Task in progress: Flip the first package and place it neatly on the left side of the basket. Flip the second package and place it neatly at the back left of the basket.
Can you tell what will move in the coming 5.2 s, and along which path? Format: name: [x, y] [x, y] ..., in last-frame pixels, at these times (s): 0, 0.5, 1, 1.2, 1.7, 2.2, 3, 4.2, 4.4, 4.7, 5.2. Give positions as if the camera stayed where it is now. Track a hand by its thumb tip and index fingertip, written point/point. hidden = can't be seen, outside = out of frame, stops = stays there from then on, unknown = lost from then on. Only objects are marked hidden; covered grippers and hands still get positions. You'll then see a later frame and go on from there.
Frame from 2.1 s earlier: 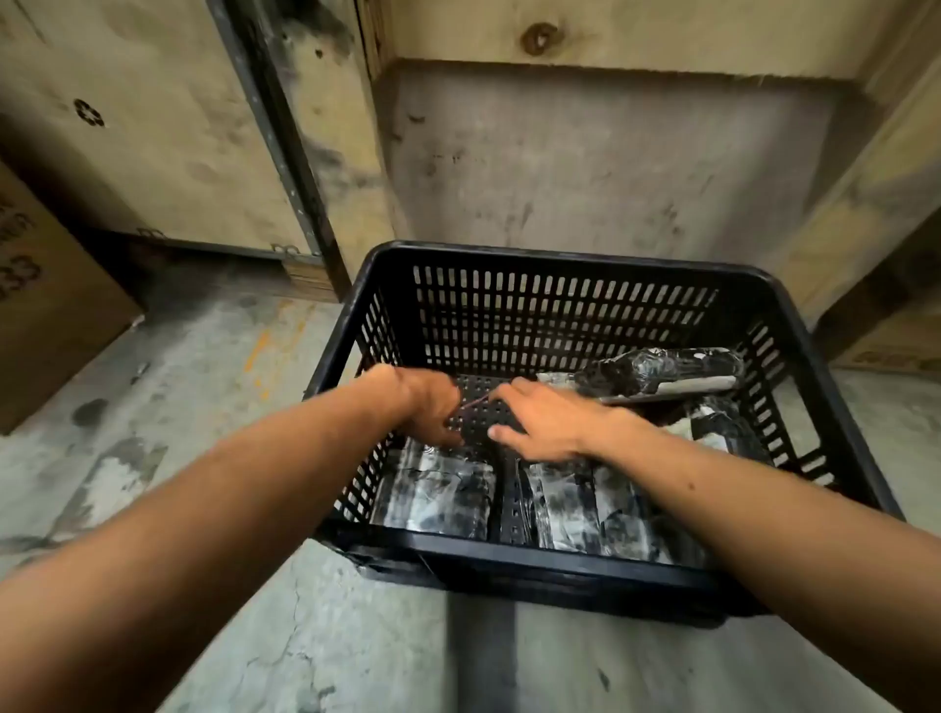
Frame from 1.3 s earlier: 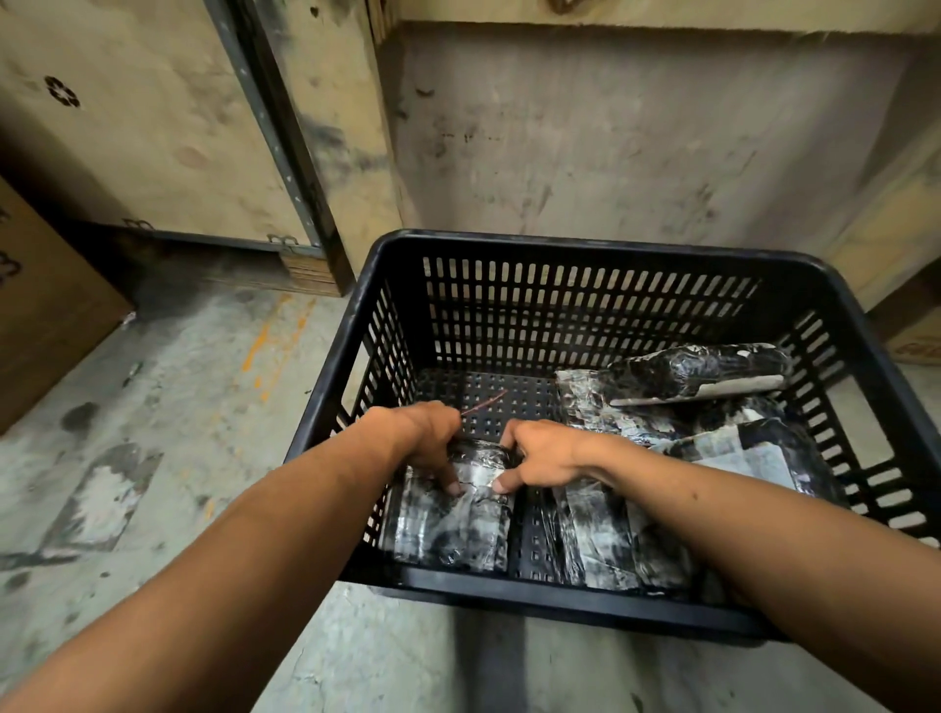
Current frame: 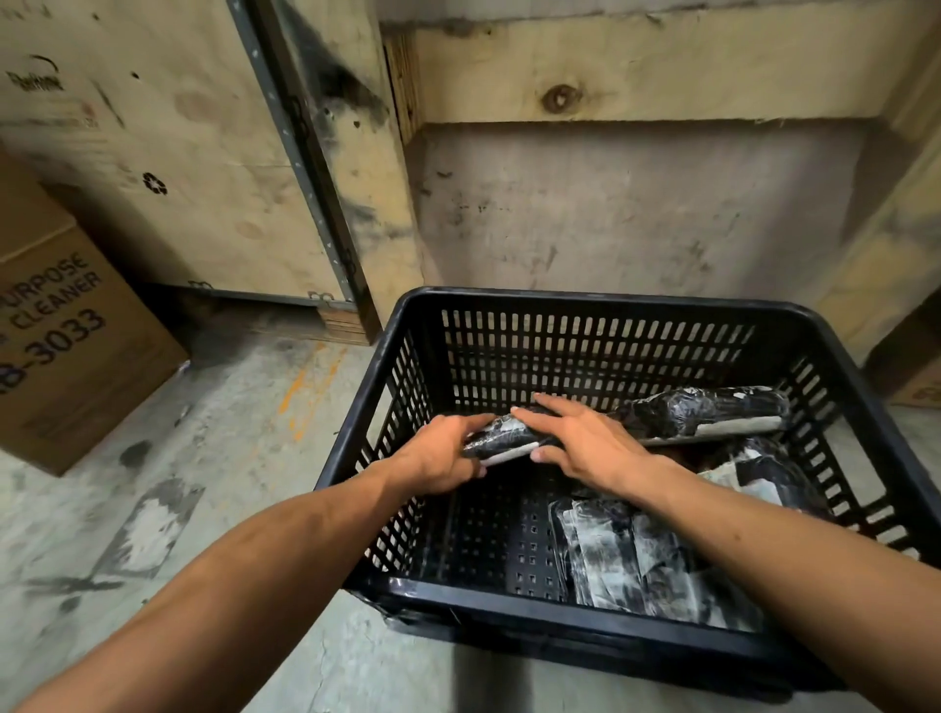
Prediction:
small black plastic-wrapped package with white label: [503, 438] [512, 409] [549, 382] [536, 374] [515, 404] [497, 436] [491, 445] [495, 454] stops
flat black plastic-wrapped package with wide white label: [706, 413] [706, 413] [706, 413] [706, 413] [706, 413] [706, 413] [706, 413] [706, 413] [706, 413] [713, 414] [670, 396]
left hand: [482, 468]/[491, 411] [486, 373]/[491, 353] [526, 358]/[508, 292] [513, 340]/[507, 284] [503, 474]/[471, 326] [478, 496]/[467, 377] [471, 487]/[462, 416] [560, 454]/[547, 395] [644, 446]/[628, 384] [707, 432]/[683, 386] [657, 367]/[653, 358]
right hand: [533, 452]/[512, 402] [539, 371]/[528, 345] [564, 320]/[565, 294] [564, 334]/[581, 268] [527, 391]/[548, 329] [509, 514]/[530, 393] [500, 498]/[516, 425] [596, 410]/[593, 366] [680, 410]/[682, 358] [721, 418]/[715, 375] [722, 408]/[704, 357]

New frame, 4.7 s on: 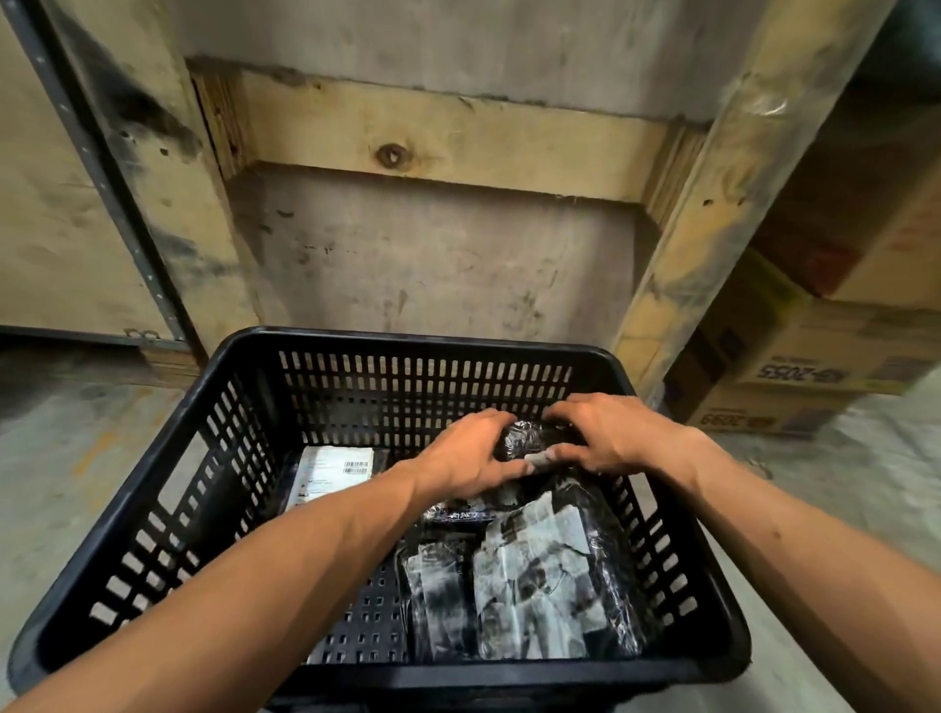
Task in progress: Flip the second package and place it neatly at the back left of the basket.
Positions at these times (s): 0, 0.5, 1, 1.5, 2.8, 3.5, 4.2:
flat black plastic-wrapped package with wide white label: [535, 447] [491, 433] [422, 385] [388, 289] [348, 440] [335, 479] [325, 477]
left hand: [531, 464]/[515, 422] [483, 405]/[478, 398] [409, 381]/[418, 336] [365, 301]/[344, 251] [348, 492]/[313, 374] [300, 508]/[311, 425] [286, 487]/[303, 417]
right hand: [543, 450]/[542, 411] [541, 441]/[525, 395] [466, 355]/[465, 307] [416, 316]/[474, 242] [363, 458]/[398, 386] [354, 541]/[372, 435] [342, 540]/[359, 442]

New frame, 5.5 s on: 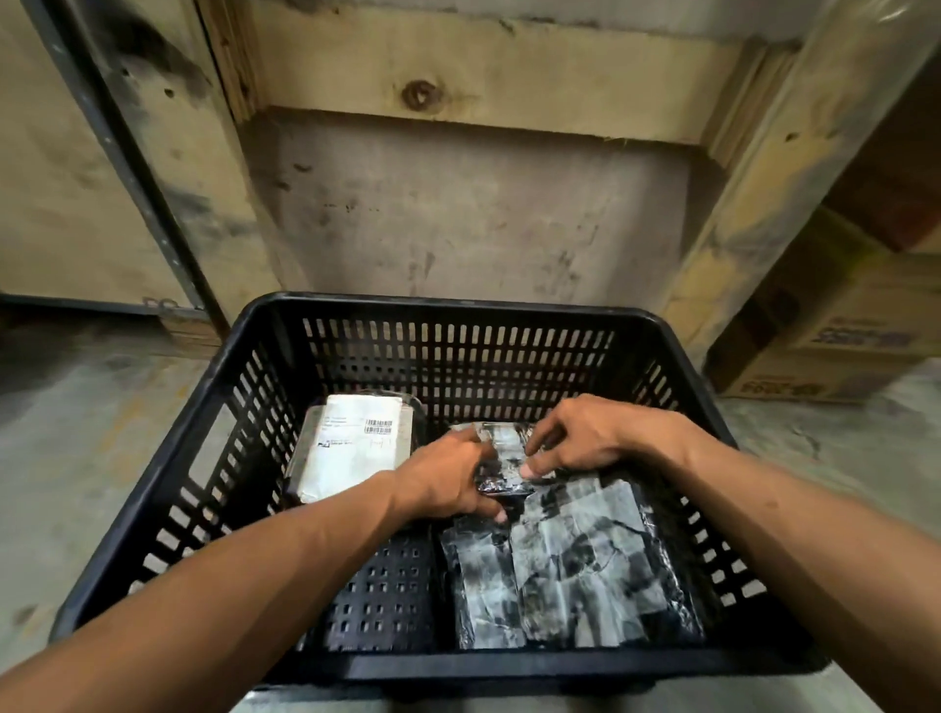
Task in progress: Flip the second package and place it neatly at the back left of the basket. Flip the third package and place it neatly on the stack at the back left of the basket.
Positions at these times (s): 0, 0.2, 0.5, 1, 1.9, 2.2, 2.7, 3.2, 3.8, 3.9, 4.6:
large black plastic-wrapped package with white label: [595, 563] [605, 566] [607, 562] [590, 468] [514, 277] [461, 279] [450, 336] [449, 302] [375, 405] [365, 414] [354, 430]
left hand: [510, 515]/[496, 457] [545, 546]/[547, 485] [549, 514]/[548, 492] [575, 517]/[574, 411] [471, 332]/[488, 256] [447, 249]/[451, 175] [432, 288]/[416, 187] [418, 269]/[353, 186] [361, 407]/[306, 327] [348, 414]/[302, 341] [325, 431]/[303, 366]
right hand: [516, 474]/[523, 455] [561, 519]/[565, 498] [568, 502]/[556, 483] [592, 383]/[586, 371] [566, 317]/[545, 250] [532, 243]/[519, 194] [503, 200]/[502, 207] [485, 291]/[526, 212] [404, 388]/[433, 335] [391, 401]/[423, 349] [378, 418]/[395, 372]

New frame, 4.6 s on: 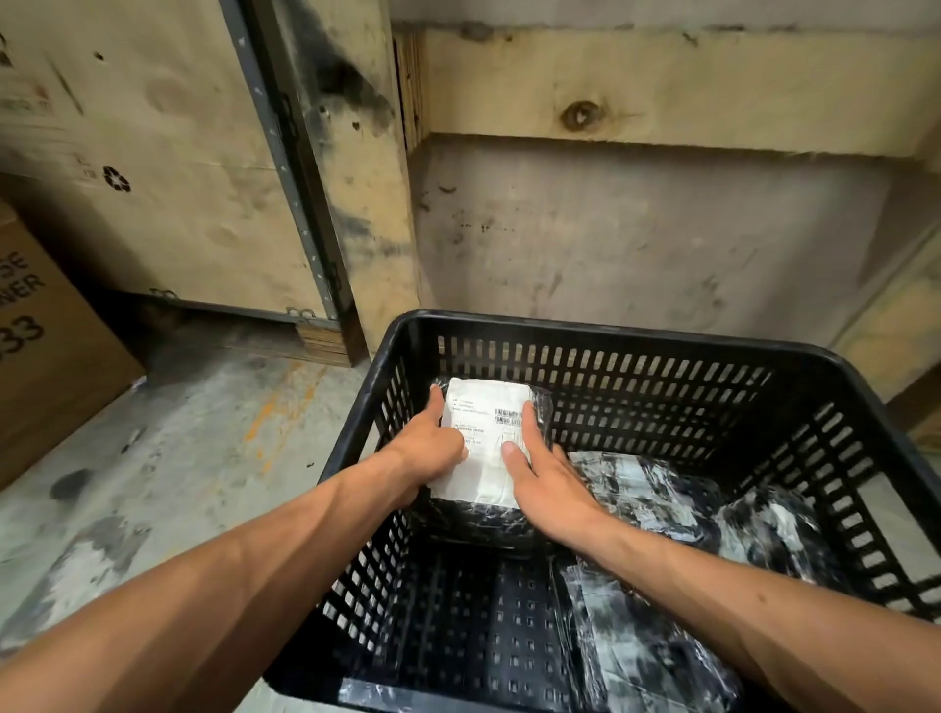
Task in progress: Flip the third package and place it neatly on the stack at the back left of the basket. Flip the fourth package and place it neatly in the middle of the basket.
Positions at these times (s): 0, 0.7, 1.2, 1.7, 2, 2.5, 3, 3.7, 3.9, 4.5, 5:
black plastic-wrapped package with layered white labels: [647, 497] [647, 497] [647, 497] [664, 506] [662, 504] [691, 472] [682, 448] [691, 335] [681, 373] [661, 336] [662, 425]
left hand: [453, 450]/[432, 382] [448, 450]/[427, 385] [503, 435]/[477, 392] [629, 546]/[647, 528] [598, 537]/[629, 540] [620, 450]/[626, 435] [636, 411]/[632, 365] [605, 329]/[598, 278] [629, 344]/[602, 214] [613, 316]/[581, 256] [641, 430]/[585, 340]
right hand: [507, 442]/[524, 395] [501, 443]/[522, 398] [579, 446]/[590, 401] [685, 548]/[655, 518] [677, 570]/[667, 523] [695, 437]/[672, 422] [712, 348]/[690, 353] [683, 355]/[708, 279] [680, 371]/[684, 302] [662, 340]/[722, 274] [695, 381]/[726, 331]

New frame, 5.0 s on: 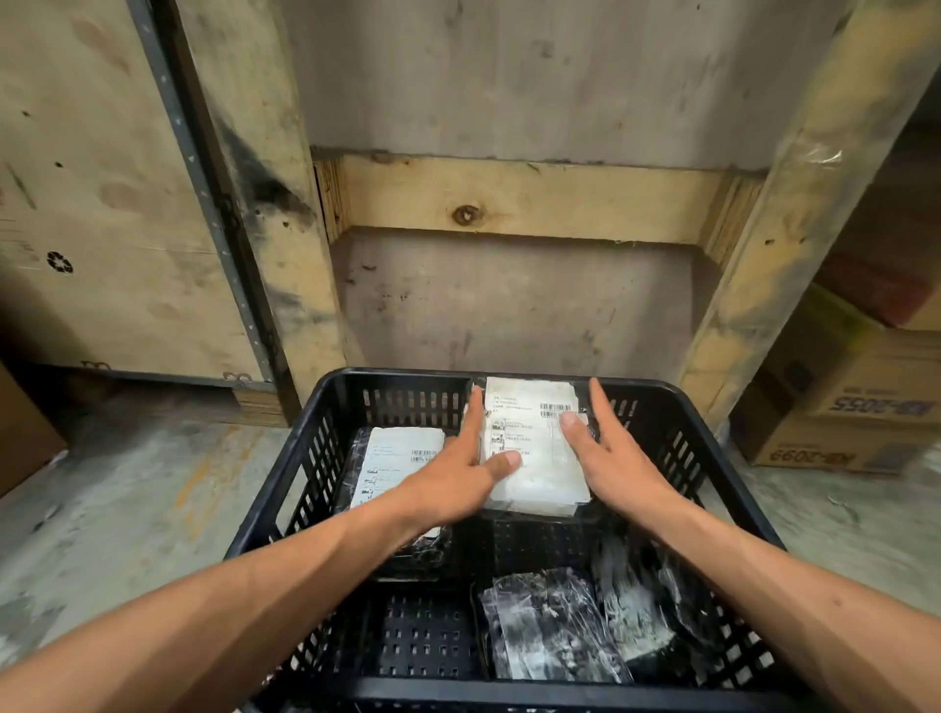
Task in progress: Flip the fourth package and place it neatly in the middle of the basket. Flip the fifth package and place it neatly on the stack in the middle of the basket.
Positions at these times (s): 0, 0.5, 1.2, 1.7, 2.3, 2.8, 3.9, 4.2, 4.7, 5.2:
black plastic-wrapped package with layered white labels: [534, 445] [539, 511] [530, 514] [534, 513] [527, 562] stops
medium black plastic-wrapped package with white label: [550, 629] [550, 629] [550, 629] [550, 629] [550, 629] [560, 642] [544, 622] [553, 639] [556, 600] [567, 483]
left hand: [522, 452]/[479, 384] [525, 519]/[485, 461] [514, 527]/[485, 494] [521, 518]/[491, 498] [518, 569]/[510, 523] [543, 618]/[520, 595] [512, 662]/[531, 639] [521, 700]/[535, 652] [517, 566]/[532, 542] [542, 447]/[556, 413]
right hand: [559, 410]/[585, 371] [545, 523]/[569, 451] [535, 512]/[542, 483] [537, 510]/[545, 484] [553, 567]/[578, 506] [590, 602]/[578, 554] [585, 664]/[553, 607] [574, 683]/[549, 628] [574, 583]/[550, 551] [602, 472]/[581, 410]

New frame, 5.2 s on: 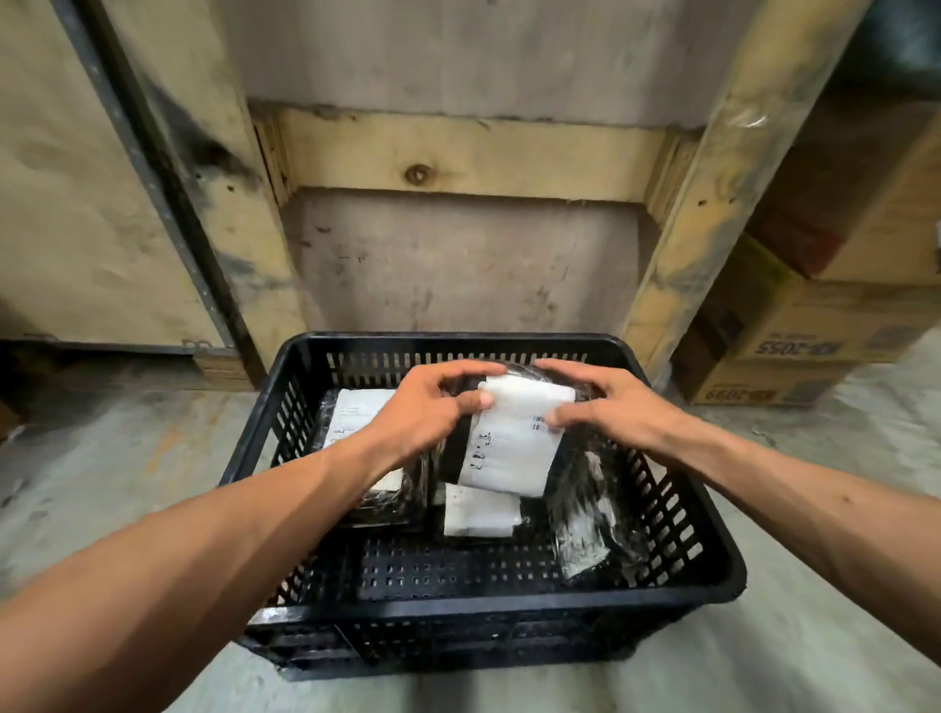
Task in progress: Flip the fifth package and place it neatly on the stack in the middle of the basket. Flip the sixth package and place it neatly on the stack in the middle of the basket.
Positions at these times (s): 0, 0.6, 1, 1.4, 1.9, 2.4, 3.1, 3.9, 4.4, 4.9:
medium black plastic-wrapped package with white label: [513, 432] [522, 355] [520, 360] [512, 408] [497, 455] [488, 455] stops
black plastic-wrapped package with torn label residue: [593, 515] [593, 515] [593, 515] [593, 515] [593, 515] [593, 515] [593, 515] [593, 515] [578, 498] [593, 493]
left hand: [495, 401]/[507, 370] [486, 300]/[494, 279] [514, 363]/[460, 290] [501, 412]/[461, 342] [482, 466]/[454, 394] [476, 463]/[454, 409] [476, 487]/[463, 425] [474, 488]/[462, 428] [560, 500]/[496, 506] [621, 507]/[575, 495]
right hand: [548, 420]/[530, 366] [541, 361]/[585, 286] [547, 351]/[579, 307] [525, 461]/[556, 361] [512, 515]/[540, 411] [498, 509]/[519, 417] [487, 492]/[500, 430] [488, 495]/[495, 431] [594, 483]/[567, 463] [611, 476]/[580, 468]

